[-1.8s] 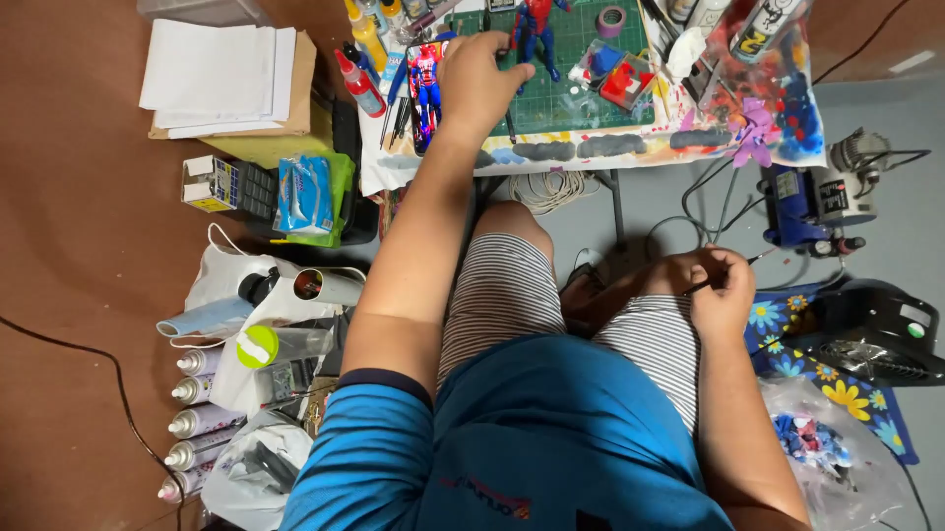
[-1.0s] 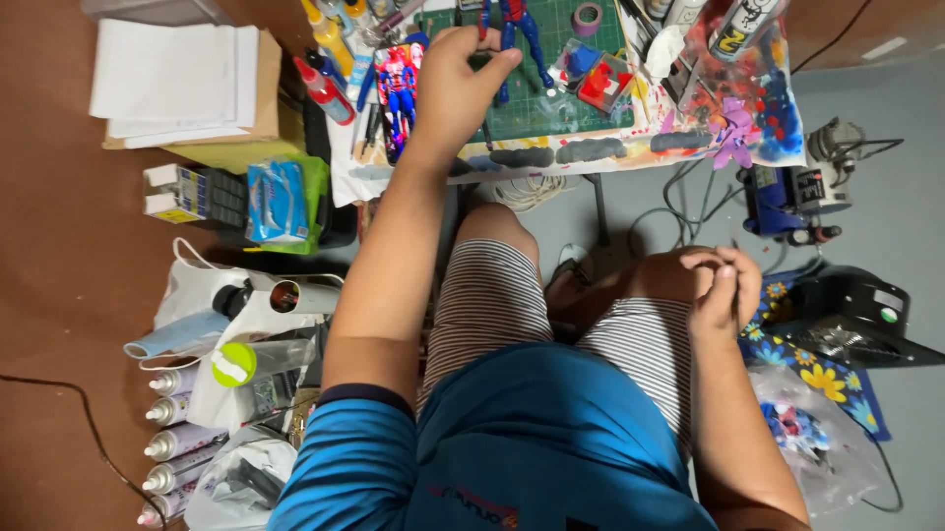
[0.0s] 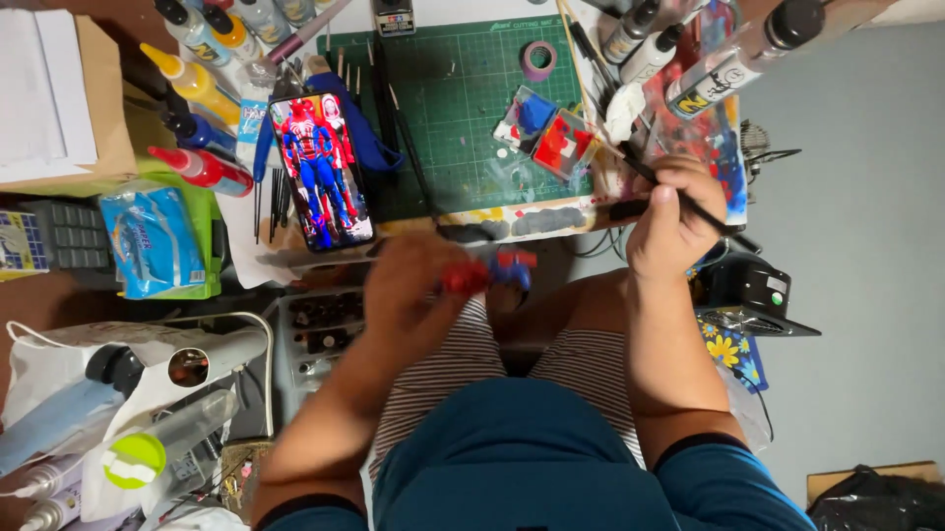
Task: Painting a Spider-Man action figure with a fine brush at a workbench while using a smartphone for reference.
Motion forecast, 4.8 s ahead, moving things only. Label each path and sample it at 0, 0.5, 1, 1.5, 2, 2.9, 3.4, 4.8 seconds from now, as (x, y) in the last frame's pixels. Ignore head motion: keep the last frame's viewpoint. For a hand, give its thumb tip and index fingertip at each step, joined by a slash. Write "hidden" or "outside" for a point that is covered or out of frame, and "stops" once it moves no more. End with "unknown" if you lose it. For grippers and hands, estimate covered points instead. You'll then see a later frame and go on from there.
Spider-Man action figure: (480, 273) outside (459, 11) (458, 0) (459, 7) (467, 9) stops
black fine paintbrush: (672, 189) (764, 265) (767, 279) (764, 279) (763, 281) (819, 32) (804, 34) (793, 155)
clear labeled thinner bottle: (721, 74) (721, 74) (721, 74) (721, 74) (721, 74) (714, 65) (724, 42) (750, 77)
black bottle cap: (796, 21) (796, 21) (796, 21) (796, 21) (796, 21) (812, 18) (821, 12) hidden
left hand: (478, 286)/(467, 271) (453, 41)/(425, 62) (447, 56)/(427, 56) (448, 59)/(438, 36) (445, 62)/(433, 47) (736, 133)/(729, 45) (761, 56)/(748, 34) (821, 118)/(861, 60)
right hand: (665, 184)/(664, 179) (742, 244)/(742, 227) (750, 263)/(746, 249) (744, 264)/(742, 249) (743, 266)/(741, 251) (782, 13)/outside (802, 48)/(827, 14) (738, 157)/(827, 75)

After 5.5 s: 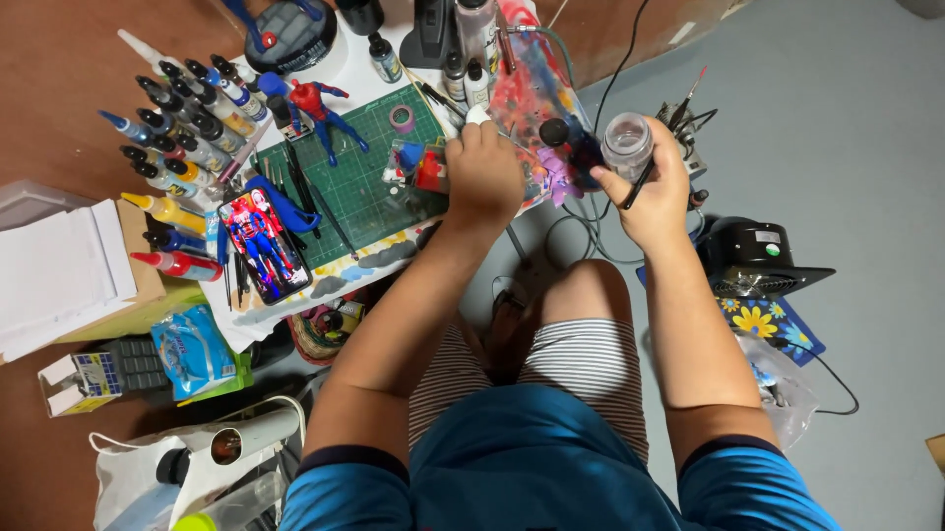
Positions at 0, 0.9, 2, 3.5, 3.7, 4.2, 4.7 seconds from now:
black fine paintbrush: (657, 153) (663, 161) (648, 163) (622, 166) stops
clear labeled thinner bottle: (628, 149) (610, 172) (596, 170) (573, 177) (573, 176) (562, 175) (565, 172)
clear plastic pipette: hidden (574, 161) (522, 159) hidden hidden (438, 167) (486, 156)
left hand: (502, 153)/(501, 160) (550, 165)/(551, 178) (493, 160)/(509, 146) (375, 175)/(388, 178) (374, 173)/(387, 178) (392, 176)/(418, 168) (451, 167)/(467, 166)
right hand: (591, 165)/(633, 121) (600, 178)/(625, 142) (592, 194)/(613, 145) (569, 198)/(584, 152) (569, 197)/(583, 152) (564, 204)/(573, 152) (573, 202)/(577, 151)

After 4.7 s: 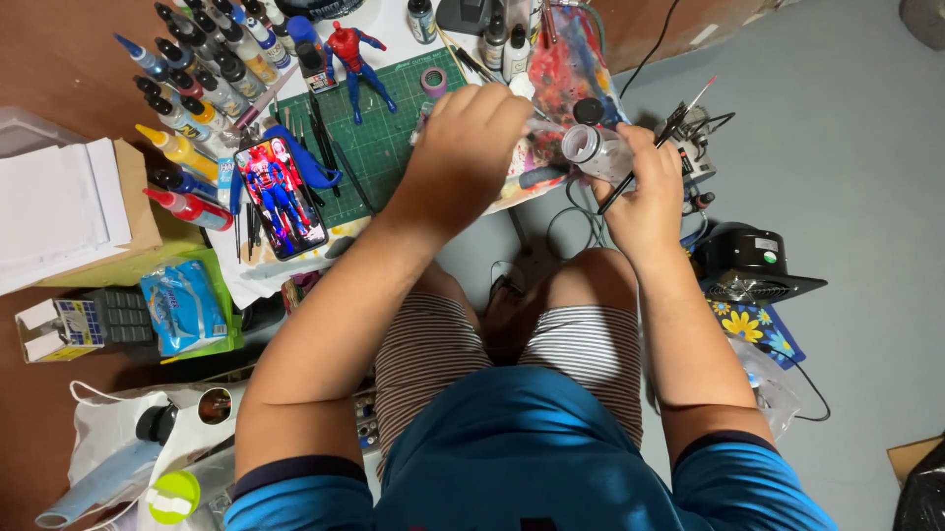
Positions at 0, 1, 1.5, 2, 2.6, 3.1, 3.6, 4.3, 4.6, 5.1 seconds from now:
black fine paintbrush: (656, 146) (648, 114) (595, 56) (616, 95) (610, 4) (600, 9) (587, 127) (504, 116) stops
clear labeled thinner bottle: (601, 152) (615, 107) (576, 35) (571, 42) (581, 27) (579, 35) (566, 56) stops
black bottle cap: (588, 111) (588, 111) (588, 111) (593, 112) outside outside (586, 6) (586, 6) (586, 6) hidden
clear plastic pipette: (540, 119) (532, 93) hidden hidden hidden hidden hidden hidden hidden hidden
left hand: (503, 128)/(519, 129) (510, 99)/(514, 91) (523, 125)/(537, 122) (532, 108)/(545, 110) (583, 48)/(564, 7) (586, 49)/(564, 5) (455, 162)/(445, 154) (426, 176)/(433, 158) stops
right hand: (604, 184)/(619, 130) (594, 138)/(623, 86) (551, 71)/(568, 22) (585, 130)/(593, 83) (593, 5)/outside (570, 8)/outside (563, 126)/(568, 113) (480, 122)/(482, 125) stops

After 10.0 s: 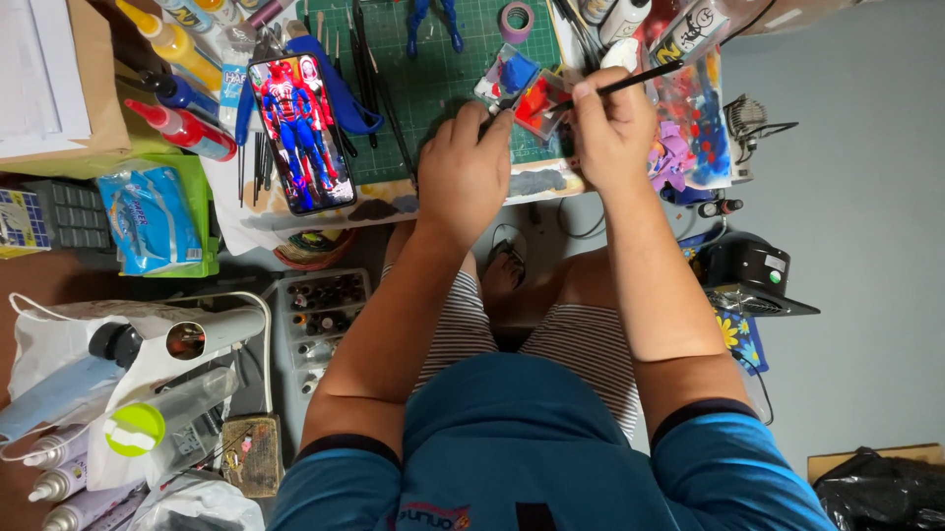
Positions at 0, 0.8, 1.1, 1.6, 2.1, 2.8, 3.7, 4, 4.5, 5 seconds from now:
black fine paintbrush: (620, 83) (615, 87) (611, 89) (621, 91) (675, 103) (665, 116) (663, 132) (671, 124) (696, 122) (731, 139)
crumpled white tissue: (620, 55) (620, 55) (620, 55) (620, 55) (620, 55) (632, 60) (624, 82) (632, 81) (638, 86) (655, 110)
left hand: (495, 139)/(507, 115) (497, 138)/(508, 114) (497, 139)/(507, 113) (494, 140)/(508, 114) (495, 140)/(509, 114) (586, 65)/(585, 74) (587, 55)/(617, 70) (595, 55)/(612, 71) (625, 63)/(628, 71) (625, 76)/(635, 95)
right hand: (585, 86)/(584, 94) (578, 85)/(576, 94) (573, 88)/(572, 100) (590, 90)/(588, 97) (663, 91)/(658, 98) (650, 102)/(646, 100) (643, 115)/(647, 110) (656, 107)/(656, 108) (681, 105)/(678, 104) (715, 128)/(717, 119)

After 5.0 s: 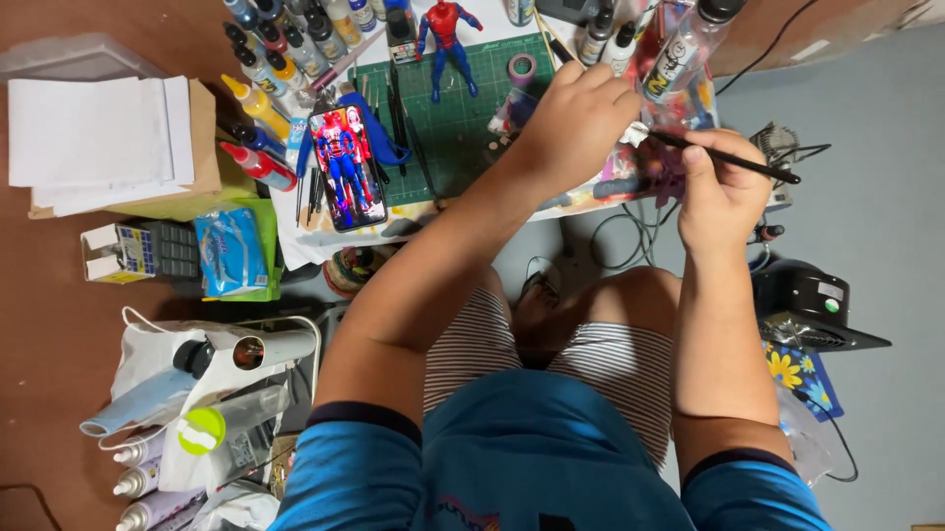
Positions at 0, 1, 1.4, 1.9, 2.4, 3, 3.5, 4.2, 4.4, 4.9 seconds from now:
Spider-Man action figure: (444, 30) (444, 30) (444, 30) (444, 30) (442, 39) (438, 33) (444, 87) (441, 122) (466, 154) (523, 229)
black fine paintbrush: (709, 153) (739, 169) (766, 190) (733, 202) (737, 208) (661, 171) (601, 134) (647, 142) (702, 194) (674, 344)
crumpled white tissue: (633, 133) (640, 133) (629, 93) (612, 93) stops
left hand: (607, 107)/(617, 122) (599, 124)/(609, 138) (591, 110)/(607, 104) (450, 94)/(431, 72) (448, 72)/(436, 51) (443, 67)/(446, 76) (462, 137)/(451, 121) (480, 174)/(469, 167) (498, 207)/(487, 198) (545, 273)/(534, 265)
right hand: (692, 145)/(695, 138) (725, 156)/(724, 154) (766, 181)/(766, 177) (731, 193)/(733, 185) (731, 200)/(736, 192) (638, 160)/(645, 157) (574, 132)/(574, 138) (642, 130)/(626, 126) (683, 194)/(699, 171) (608, 308)/(620, 301)

